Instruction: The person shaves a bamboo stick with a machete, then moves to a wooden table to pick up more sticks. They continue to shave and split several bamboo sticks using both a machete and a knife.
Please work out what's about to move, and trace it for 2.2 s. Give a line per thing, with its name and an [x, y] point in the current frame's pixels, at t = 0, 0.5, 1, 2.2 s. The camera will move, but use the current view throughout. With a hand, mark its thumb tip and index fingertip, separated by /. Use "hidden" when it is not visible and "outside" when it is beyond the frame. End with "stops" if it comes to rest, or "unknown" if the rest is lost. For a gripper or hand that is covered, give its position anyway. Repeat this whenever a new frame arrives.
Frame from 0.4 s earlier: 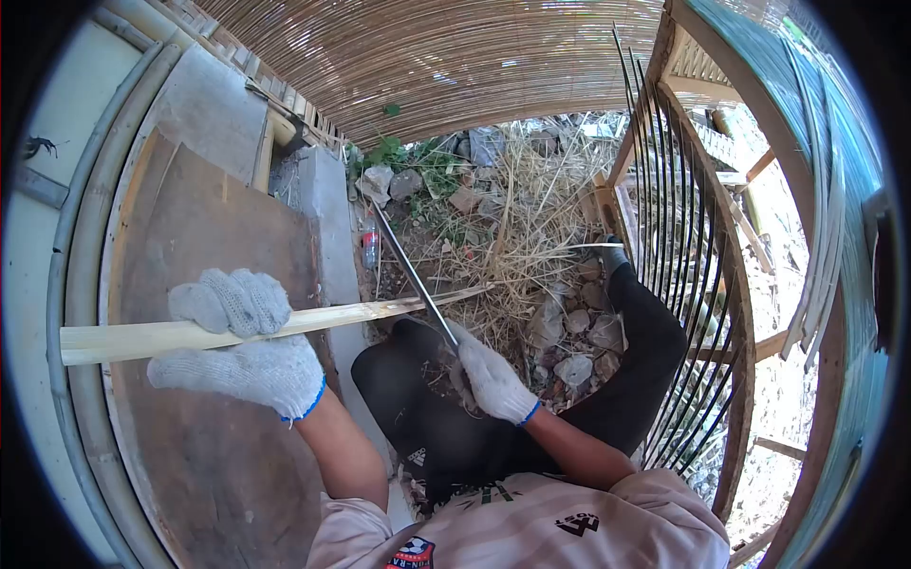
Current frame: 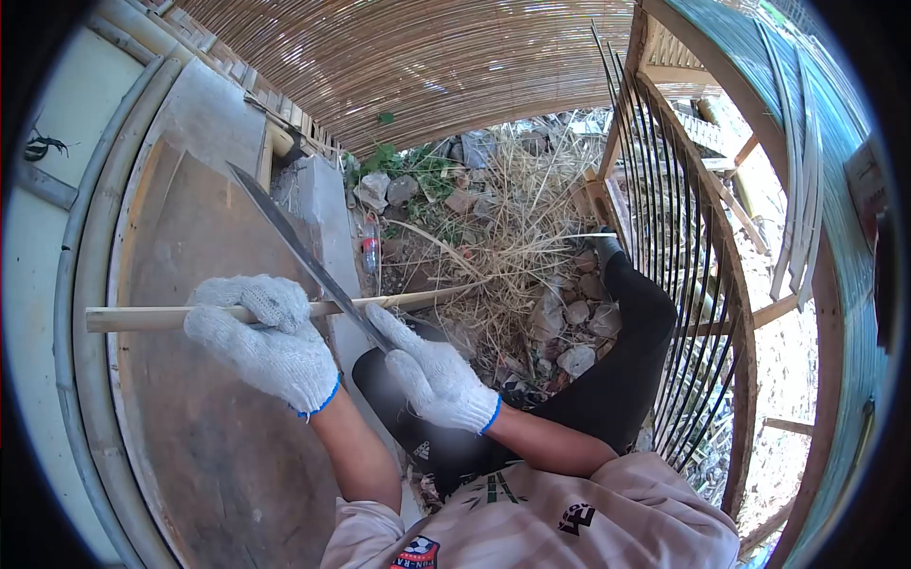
long steel machete: [330, 286] [355, 253] [228, 231] [208, 298]
pale split bamboo stick: [307, 309] [260, 281] [267, 271] [291, 289]
left hand: [187, 321]/[243, 301] [111, 263]/[126, 202] [136, 206]/[107, 169] [116, 228]/[104, 195]
right hand: [390, 360]/[381, 306] [419, 363]/[397, 307] [370, 406]/[332, 308] [354, 431]/[322, 336]

